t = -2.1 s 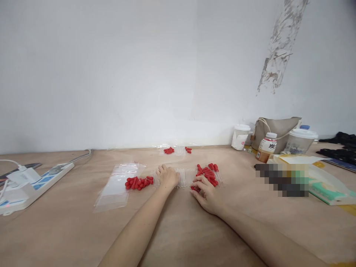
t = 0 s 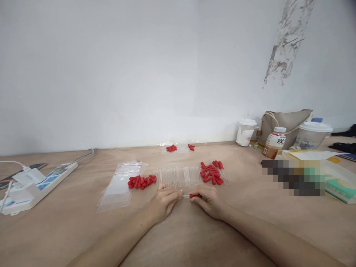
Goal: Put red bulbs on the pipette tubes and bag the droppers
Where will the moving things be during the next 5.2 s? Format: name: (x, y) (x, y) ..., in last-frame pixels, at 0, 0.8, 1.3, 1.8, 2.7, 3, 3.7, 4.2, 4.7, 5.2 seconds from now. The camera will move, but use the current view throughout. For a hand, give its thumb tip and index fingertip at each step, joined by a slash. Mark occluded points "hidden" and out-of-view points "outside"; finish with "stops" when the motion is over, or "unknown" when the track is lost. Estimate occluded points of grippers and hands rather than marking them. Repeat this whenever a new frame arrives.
red rubber bulb: (194, 196) (191, 196) (223, 152) (219, 158) hidden hidden hidden hidden hidden hidden
clear glass pipette tube: (182, 196) (180, 196) (220, 165) (223, 173) hidden hidden hidden hidden hidden hidden
red rubber bulb: hidden hidden hidden hidden (205, 172) (204, 170) (203, 189) (204, 188) (191, 186) (191, 190)
clear glass pipette tube: hidden hidden hidden hidden hidden hidden hidden (184, 167) (176, 188) (179, 190)
left hand: (179, 197)/(183, 197) (180, 198)/(184, 198) (178, 195)/(182, 191) (179, 196)/(181, 199) (176, 194)/(175, 196) (174, 192)/(175, 194) (187, 171)/(179, 171) (182, 171)/(180, 172) (173, 190)/(178, 188) (175, 192)/(180, 190)
right hand: (193, 198)/(190, 199) (189, 198)/(184, 198) (219, 147)/(218, 144) (216, 159)/(215, 158) (203, 176)/(205, 174) (202, 169)/(203, 171) (206, 193)/(205, 190) (208, 191)/(202, 187) (191, 190)/(189, 184) (190, 194)/(186, 191)

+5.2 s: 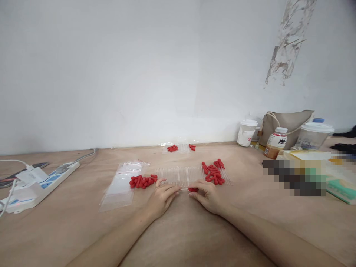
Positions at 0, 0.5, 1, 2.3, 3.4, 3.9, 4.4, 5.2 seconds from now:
red rubber bulb: (193, 190) (194, 192) (194, 196) (219, 158) hidden hidden hidden hidden
clear glass pipette tube: (180, 190) (182, 193) (183, 196) (223, 173) hidden hidden hidden hidden
red rubber bulb: hidden hidden hidden hidden hidden (219, 178) (192, 186) (191, 192)
left hand: (177, 192)/(182, 190) (176, 194)/(185, 192) (180, 197)/(186, 196) (180, 194)/(183, 189) (179, 172)/(173, 174) (181, 170)/(178, 172) (173, 191)/(176, 189) (176, 195)/(181, 193)
right hand: (192, 193)/(188, 190) (194, 194)/(191, 196) (193, 198)/(190, 199) (217, 160)/(217, 159) (220, 172)/(221, 175) (217, 179)/(216, 178) (195, 190)/(192, 184) (189, 194)/(185, 192)

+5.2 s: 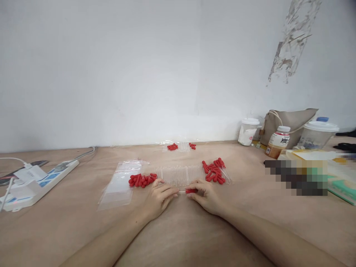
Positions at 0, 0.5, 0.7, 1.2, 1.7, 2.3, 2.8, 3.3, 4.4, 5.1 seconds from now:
red rubber bulb: (191, 191) (191, 194) (193, 194) (193, 197) (192, 196) (196, 175) (220, 157) (218, 164) (220, 161) hidden
clear glass pipette tube: (178, 193) (179, 195) (179, 194) (180, 197) (179, 197) (184, 187) (226, 172) (226, 175) (227, 174) hidden
left hand: (176, 194)/(180, 192) (176, 195)/(181, 194) (177, 195)/(181, 194) (179, 199)/(183, 199) (180, 198)/(184, 200) (181, 200)/(184, 189) (180, 196)/(182, 196) (180, 196)/(182, 195) (178, 193)/(178, 193) (188, 172)/(183, 171)
right hand: (189, 194)/(185, 191) (189, 197)/(187, 198) (190, 197)/(188, 198) (189, 201)/(188, 200) (187, 200)/(185, 199) (192, 178)/(192, 170) (217, 158)/(217, 154) (217, 160)/(218, 161) (217, 160)/(218, 164) (198, 196)/(196, 190)

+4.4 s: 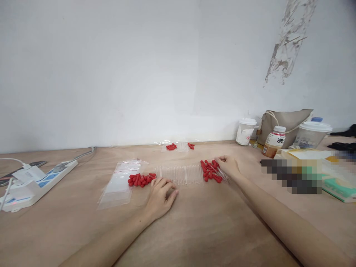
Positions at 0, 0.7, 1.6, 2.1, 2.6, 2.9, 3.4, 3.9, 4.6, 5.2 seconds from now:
red rubber bulb: hidden (199, 192) (196, 191) (196, 194) (197, 198) (194, 198) (195, 189) (221, 150) (216, 161) hidden
clear glass pipette tube: hidden hidden (182, 191) (184, 194) (184, 197) (182, 197) (184, 194) (223, 165) (224, 173) hidden
left hand: (176, 192)/(177, 192) (187, 171)/(182, 171) (177, 193)/(183, 192) (179, 196)/(186, 194) (181, 199)/(188, 198) (181, 198)/(186, 199) (183, 198)/(188, 195) (183, 198)/(187, 195) (183, 198)/(186, 197) (179, 194)/(178, 196)
right hand: (215, 159)/(216, 163) (196, 195)/(194, 188) (195, 194)/(191, 193) (195, 196)/(192, 196) (193, 201)/(194, 201) (191, 201)/(191, 201) (190, 194)/(189, 191) (215, 149)/(219, 150) (214, 163)/(217, 165) (216, 179)/(221, 182)

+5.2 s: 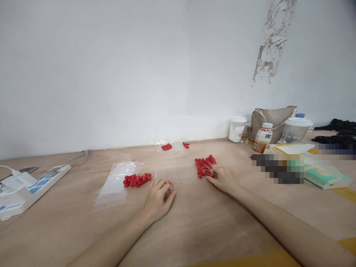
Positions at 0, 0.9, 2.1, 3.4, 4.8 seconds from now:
red rubber bulb: hidden hidden (211, 176) (205, 175) (182, 189)
clear glass pipette tube: hidden hidden hidden (192, 188) (172, 190)
left hand: (173, 192)/(173, 194) (180, 165)/(178, 165) (197, 188)/(200, 180) (188, 189)/(187, 191) (170, 192)/(176, 191)
right hand: (209, 176)/(214, 179) (208, 177)/(211, 180) (207, 177)/(210, 180) (205, 177)/(203, 175) (181, 190)/(176, 191)

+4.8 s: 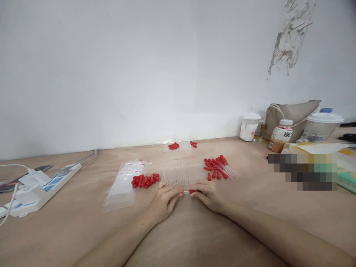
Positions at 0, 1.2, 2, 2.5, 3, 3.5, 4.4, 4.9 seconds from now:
red rubber bulb: (193, 191) (211, 150) hidden hidden hidden hidden hidden hidden
clear glass pipette tube: (182, 192) (212, 167) hidden hidden hidden hidden hidden hidden
bunch of red-bulb droppers: (220, 165) (220, 165) (219, 163) (220, 163) (219, 164) (220, 163) (228, 165) (227, 164)
left hand: (181, 194)/(186, 193) (180, 192)/(184, 183) (183, 193)/(185, 196) stops
right hand: (193, 193)/(187, 193) (210, 154)/(207, 149) (217, 168)/(224, 162) (224, 166)/(226, 159) (222, 172)/(229, 173) (223, 172)/(230, 173) (238, 169)/(242, 171) (240, 172)/(242, 173)

